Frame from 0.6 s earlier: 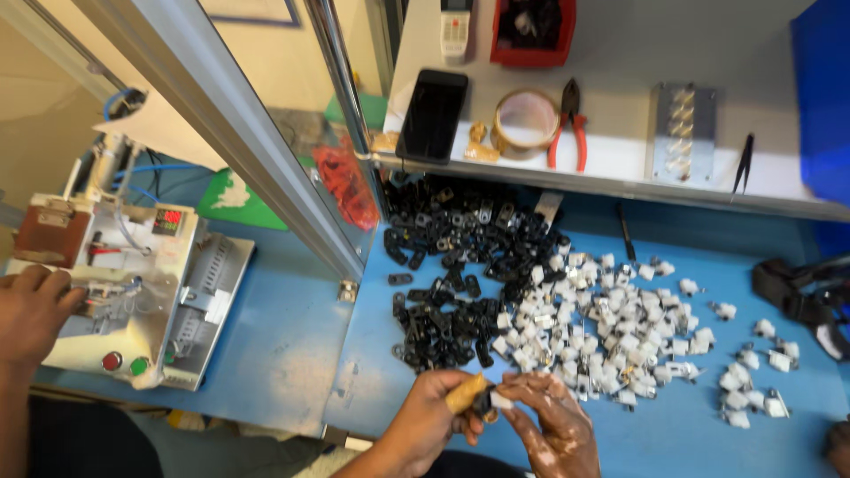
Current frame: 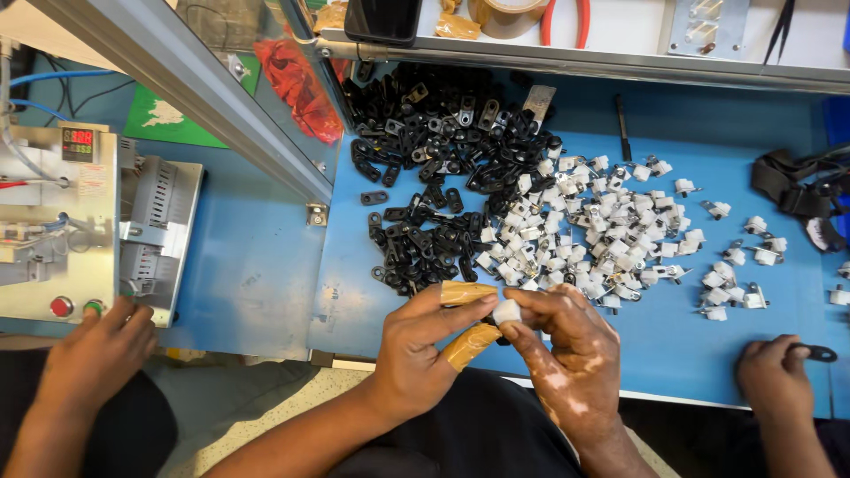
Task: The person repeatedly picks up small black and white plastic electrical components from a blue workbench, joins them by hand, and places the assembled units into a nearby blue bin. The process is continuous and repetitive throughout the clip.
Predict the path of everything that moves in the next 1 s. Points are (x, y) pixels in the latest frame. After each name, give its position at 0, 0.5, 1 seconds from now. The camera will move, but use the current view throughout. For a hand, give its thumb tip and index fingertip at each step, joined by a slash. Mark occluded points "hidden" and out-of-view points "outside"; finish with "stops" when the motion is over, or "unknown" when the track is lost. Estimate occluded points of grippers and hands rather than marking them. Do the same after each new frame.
left hand: (487, 334)/(493, 297) (484, 316)/(481, 296) (468, 317)/(470, 299)
right hand: (503, 329)/(509, 298) (482, 346)/(508, 319) (490, 341)/(523, 306)

